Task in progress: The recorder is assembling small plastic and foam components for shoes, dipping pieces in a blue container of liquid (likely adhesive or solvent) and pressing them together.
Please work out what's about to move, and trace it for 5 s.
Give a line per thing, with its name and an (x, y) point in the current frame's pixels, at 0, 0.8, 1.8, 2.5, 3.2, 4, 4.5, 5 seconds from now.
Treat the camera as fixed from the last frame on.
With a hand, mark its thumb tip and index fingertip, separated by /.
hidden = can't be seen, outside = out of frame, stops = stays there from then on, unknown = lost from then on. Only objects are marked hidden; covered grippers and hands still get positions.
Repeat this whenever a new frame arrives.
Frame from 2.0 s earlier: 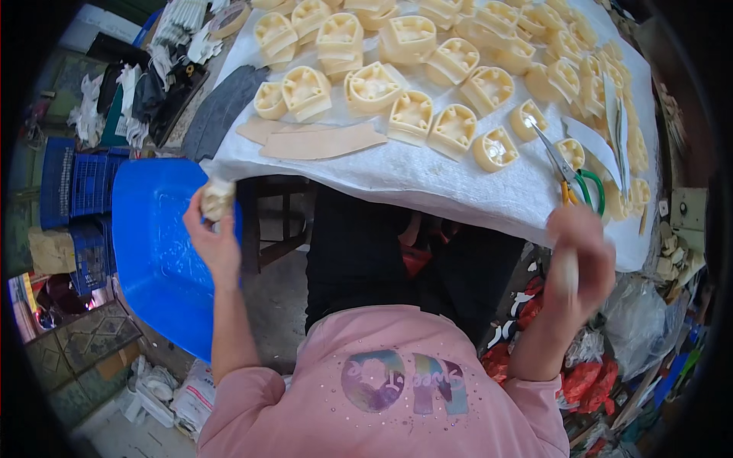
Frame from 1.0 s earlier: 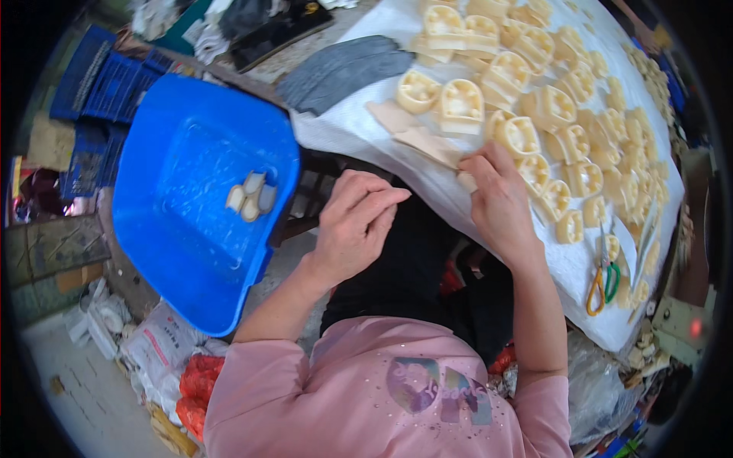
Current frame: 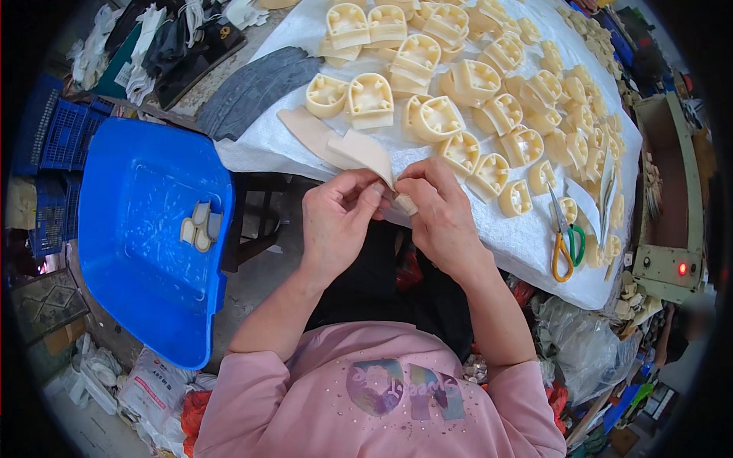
curved beige leather strip: (364, 155) (384, 170) (527, 182) (446, 207) (456, 182) (428, 185) (438, 189) (450, 207)
curved beige leather strip: (349, 152) (364, 166) (373, 154) (388, 165) stops
cream plastic heel block: (515, 198) (515, 198) (515, 198) (515, 198) (528, 224) (556, 161) (559, 165) (563, 169)
cream plastic heel block: hidden hidden hidden (569, 153) (569, 153) (565, 150) (562, 148) (529, 244)
left hand: (383, 187)/(386, 178) (411, 200)/(414, 192) (358, 163)/(360, 175) (436, 199)/(454, 196) (447, 172)/(466, 164) (413, 177)/(439, 173) (420, 179)/(447, 177) (433, 198)/(454, 191)
right hand: (416, 206)/(404, 190) (433, 213)/(423, 186) (540, 191)/(538, 177) (502, 232)/(519, 207) (519, 244)/(544, 225) (544, 183)/(552, 152) (563, 175)/(576, 150) (537, 255)/(556, 216)

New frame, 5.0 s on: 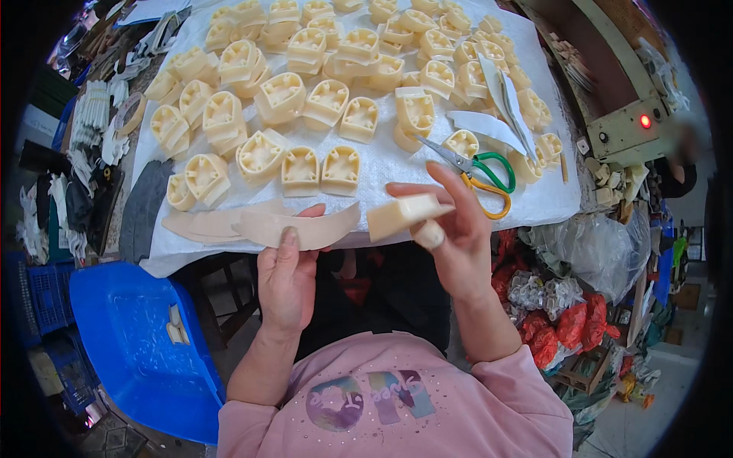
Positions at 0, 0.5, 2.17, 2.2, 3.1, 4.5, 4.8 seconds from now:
curved beige leather strip: (298, 230) (310, 244) (366, 232) (367, 232) (369, 269) (363, 280) (362, 276)
cream plastic heel block: (404, 215) (366, 272) (368, 243) (368, 244) (376, 264) (368, 274) (366, 270)
left hand: (281, 230)/(309, 207) (312, 246)/(350, 216) (333, 245)/(350, 232) (334, 246)/(351, 232) (371, 262)/(363, 251) (343, 271)/(339, 266) (364, 279)/(358, 269)
right hand: (409, 225)/(414, 170) (377, 264)/(380, 259) (390, 265)/(374, 250) (390, 266)/(375, 250) (396, 275)/(380, 254) (392, 282)/(368, 266) (391, 278)/(368, 262)

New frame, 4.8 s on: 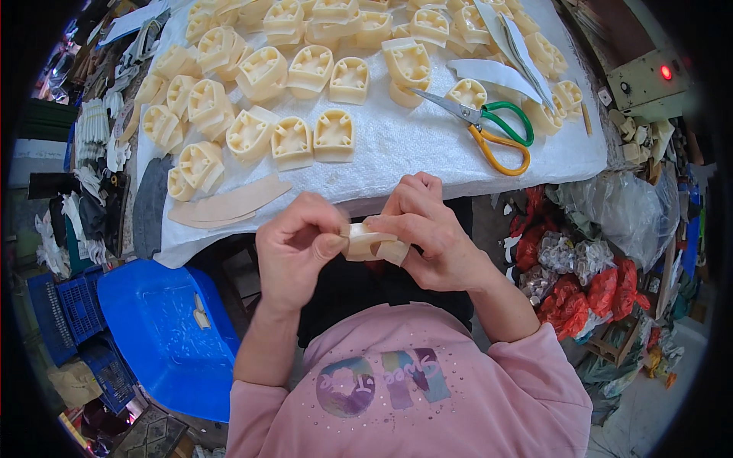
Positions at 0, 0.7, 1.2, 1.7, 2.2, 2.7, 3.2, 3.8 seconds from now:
curved beige leather strip: (361, 247) (367, 242) (354, 255) (385, 195) (394, 210) (374, 209) (378, 212) (388, 230)
cream plastic heel block: (366, 240) (371, 234) (371, 234) (353, 231) (372, 229) (360, 219) (376, 229) (383, 225)
left hand: (358, 251)/(354, 240) (356, 233)/(350, 228) (371, 250)/(354, 240) (344, 250)/(343, 252) (368, 257)/(372, 253) (352, 232)/(349, 234) (379, 247)/(372, 246) (369, 223)/(361, 211)
right hand: (398, 247)/(367, 231) (399, 247)/(378, 232) (391, 244)/(370, 225) (401, 241)/(385, 232) (428, 214)/(405, 204) (456, 230)/(444, 175) (385, 236)/(365, 196) (390, 216)/(385, 201)

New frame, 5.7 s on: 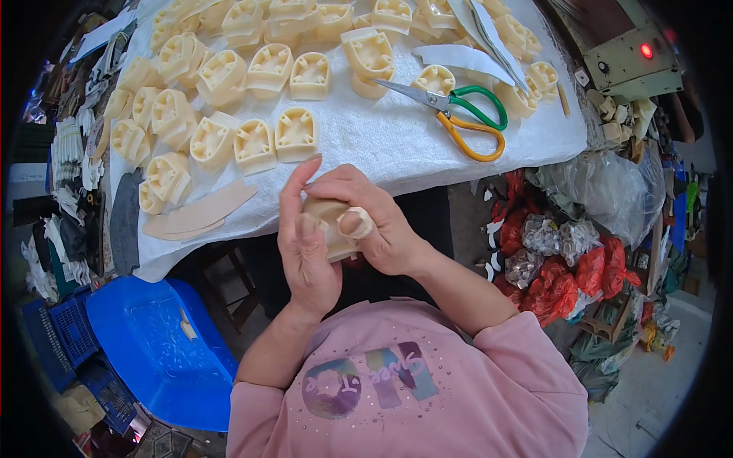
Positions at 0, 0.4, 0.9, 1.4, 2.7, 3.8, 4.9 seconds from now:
curved beige leather strip: (325, 214) (308, 194) (331, 210) (334, 199) (328, 173) (183, 310) hidden
cream plastic heel block: (330, 227) (321, 213) (341, 227) (335, 205) (334, 202) (183, 310) hidden
left hand: (300, 226)/(304, 160) (308, 210)/(301, 167) (314, 221)/(311, 160) (367, 270)/(292, 163) (356, 199)/(308, 188) (172, 310)/(158, 307) (219, 205)/(236, 172)
right hand: (331, 226)/(305, 207) (341, 219)/(320, 179) (339, 209)/(327, 200) (332, 237)/(332, 184) (347, 198)/(340, 157) (251, 196)/(247, 189) (321, 104)/(301, 68)

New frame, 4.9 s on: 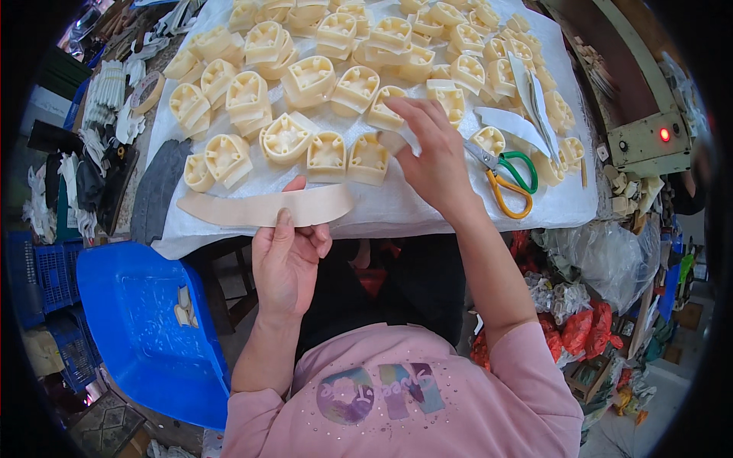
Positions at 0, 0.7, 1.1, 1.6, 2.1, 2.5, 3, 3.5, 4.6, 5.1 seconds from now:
curved beige leather strip: (281, 208) (280, 211) (335, 230) (344, 235) (344, 238) (345, 235) (380, 214) (399, 205) (385, 247) (389, 247)
cream plastic heel block: (355, 89) (413, 145) (390, 252) (404, 261) (399, 256) (394, 245) (385, 229) (392, 217) (385, 239) (389, 239)
left hand: (282, 207)/(301, 180) (277, 215)/(304, 187) (324, 230)/(355, 201) (327, 233)/(364, 204) (333, 240)/(363, 205) (327, 247)/(349, 201) (344, 231)/(360, 213) (374, 239)/(367, 208) (362, 234)/(360, 230) (366, 241)/(366, 233)
right hand: (393, 140)/(389, 103) (428, 169)/(433, 121) (401, 245)/(410, 231) (417, 249)/(424, 242) (409, 248)/(416, 237) (412, 238)/(416, 225) (402, 252)/(394, 236) (408, 244)/(396, 226) (404, 257)/(397, 238) (410, 256)/(403, 242)

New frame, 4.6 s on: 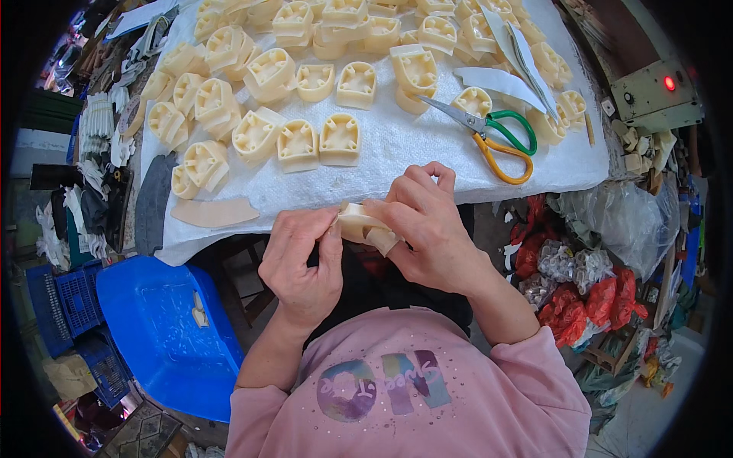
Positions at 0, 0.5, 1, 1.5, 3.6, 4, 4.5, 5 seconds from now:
curved beige leather strip: (354, 231) (361, 231) (366, 248) (361, 255) (404, 250) (391, 212) (395, 208) (407, 243)
cream plastic heel block: (359, 222) (366, 222) (373, 240) (373, 232) (383, 247) (371, 224) (373, 225) (389, 243)
left hand: (334, 219)/(331, 215) (343, 226)/(341, 217) (363, 241)/(354, 230) (368, 245)/(362, 240) (380, 261)/(368, 257) (370, 239)/(365, 239) (370, 239)/(372, 237) (385, 257)/(373, 257)
right hand: (388, 238)/(373, 220) (396, 236)/(383, 223) (397, 251)/(375, 232) (389, 248)/(378, 239) (396, 234)/(376, 200) (396, 233)/(387, 207) (410, 209)/(391, 208) (401, 243)/(382, 206)

